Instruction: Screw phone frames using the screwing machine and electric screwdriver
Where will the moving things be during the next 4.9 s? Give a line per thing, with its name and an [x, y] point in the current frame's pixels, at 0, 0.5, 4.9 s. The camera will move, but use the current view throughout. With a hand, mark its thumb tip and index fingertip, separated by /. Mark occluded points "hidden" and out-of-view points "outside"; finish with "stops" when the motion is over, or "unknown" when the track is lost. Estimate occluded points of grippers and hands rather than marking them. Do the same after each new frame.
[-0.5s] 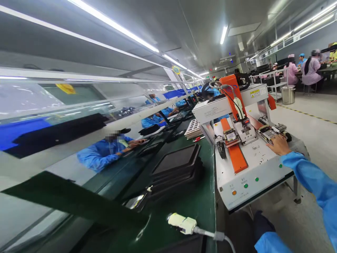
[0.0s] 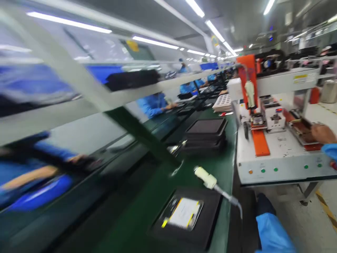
open-backed phone with yellow tab: [270, 177] outside outside

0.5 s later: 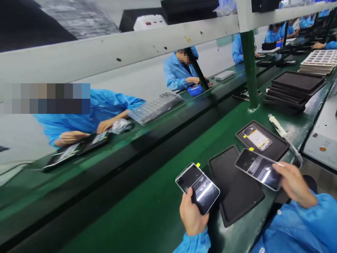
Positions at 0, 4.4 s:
open-backed phone with yellow tab: [259, 169] [218, 183]
left hand: [193, 187]/[194, 183] [210, 181]/[210, 168]
right hand: [268, 167]/[264, 169] [283, 172]/[283, 173]

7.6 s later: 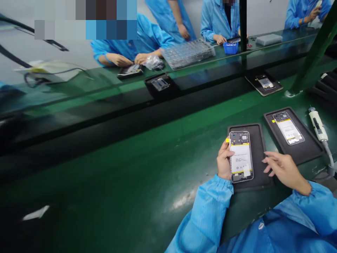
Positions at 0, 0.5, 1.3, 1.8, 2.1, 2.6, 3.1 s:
black foam tray: [252, 157] [252, 157] [252, 157] [252, 157] [252, 157] [252, 157] [241, 161]
left hand: [233, 153]/[231, 139] [232, 154]/[232, 139] [231, 155]/[230, 141] [232, 153]/[232, 139] [232, 150]/[232, 138] [227, 163]/[226, 156] [222, 168]/[222, 158]
right hand: [265, 160]/[262, 155] [246, 179]/[246, 171] [250, 174]/[247, 175] [251, 170]/[250, 174] [247, 173]/[249, 174] [237, 174]/[241, 158] [258, 175]/[258, 179]

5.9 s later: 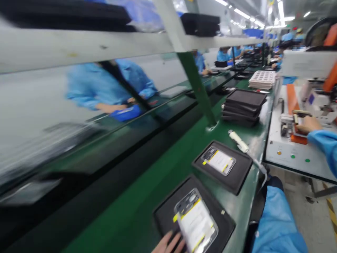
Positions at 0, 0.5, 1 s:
open-backed phone with yellow tab: [195, 221] [214, 205] outside

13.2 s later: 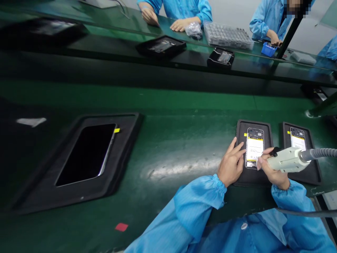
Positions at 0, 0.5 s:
white corded electric screwdriver: [328, 159] [329, 151]
left hand: [240, 156]/[247, 150] [228, 162]/[243, 153]

